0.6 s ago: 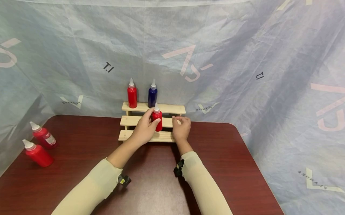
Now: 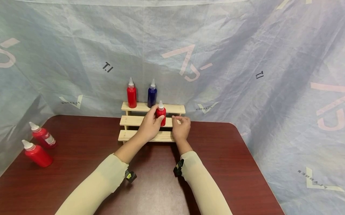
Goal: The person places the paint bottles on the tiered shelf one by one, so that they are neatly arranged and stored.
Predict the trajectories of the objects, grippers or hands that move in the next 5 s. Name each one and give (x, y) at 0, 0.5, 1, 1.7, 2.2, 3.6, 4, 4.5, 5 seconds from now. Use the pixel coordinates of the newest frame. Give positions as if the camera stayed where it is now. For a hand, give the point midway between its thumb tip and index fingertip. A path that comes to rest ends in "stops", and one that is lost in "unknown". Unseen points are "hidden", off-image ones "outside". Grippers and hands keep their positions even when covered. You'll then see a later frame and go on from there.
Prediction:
red paint bottle: (161, 115) (163, 111) (164, 110) (170, 107) (171, 103) (170, 98) stops
left hand: (164, 110) (166, 107) (168, 106) (174, 104) (174, 98) (170, 96) (170, 97) stops

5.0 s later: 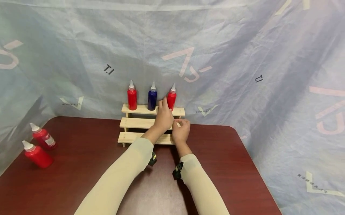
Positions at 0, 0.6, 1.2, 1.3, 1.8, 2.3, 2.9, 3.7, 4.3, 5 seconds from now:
left hand: (170, 102) (170, 111) (169, 123) (168, 126) (158, 135) (148, 135) (137, 132) (109, 129) (79, 126) (40, 129)

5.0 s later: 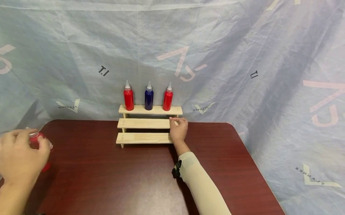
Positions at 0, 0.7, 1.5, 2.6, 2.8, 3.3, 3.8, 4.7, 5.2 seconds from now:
red paint bottle: (43, 165) (43, 165) (37, 157) (53, 149) (56, 147) (71, 144) (74, 143) (89, 140) (103, 134)
left hand: (37, 133) (19, 148) (35, 154) (55, 144) (57, 143) (72, 139) (75, 134) (93, 134) (110, 131)

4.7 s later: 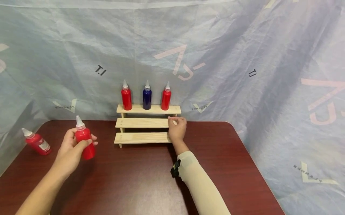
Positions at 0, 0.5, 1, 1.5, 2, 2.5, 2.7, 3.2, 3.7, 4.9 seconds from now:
red paint bottle: (85, 141) (100, 135) (107, 131) (112, 127) (117, 125) (122, 124) (123, 123) (127, 121) (130, 120) (133, 115)
left hand: (91, 135) (107, 131) (112, 128) (116, 124) (121, 122) (124, 120) (126, 119) (130, 118) (133, 116) (135, 112)

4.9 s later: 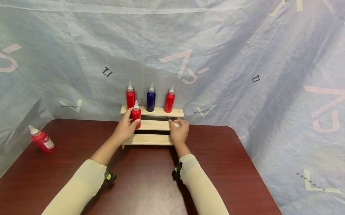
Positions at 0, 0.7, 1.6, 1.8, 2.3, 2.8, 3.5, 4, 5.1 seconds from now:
left hand: (139, 113) (139, 114) (140, 116) (140, 116) (141, 117) (135, 121) (107, 117) (76, 115) (43, 129)

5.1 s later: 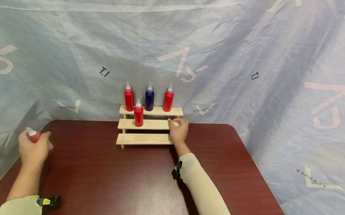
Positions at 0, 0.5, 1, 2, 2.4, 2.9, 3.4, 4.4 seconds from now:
red paint bottle with label: (40, 142) (40, 141) (51, 135) (66, 130) (82, 128) (97, 127) (113, 129) (141, 131)
left hand: (41, 131) (46, 140) (53, 133) (74, 123) (84, 121) (103, 122) (117, 124) (145, 128)

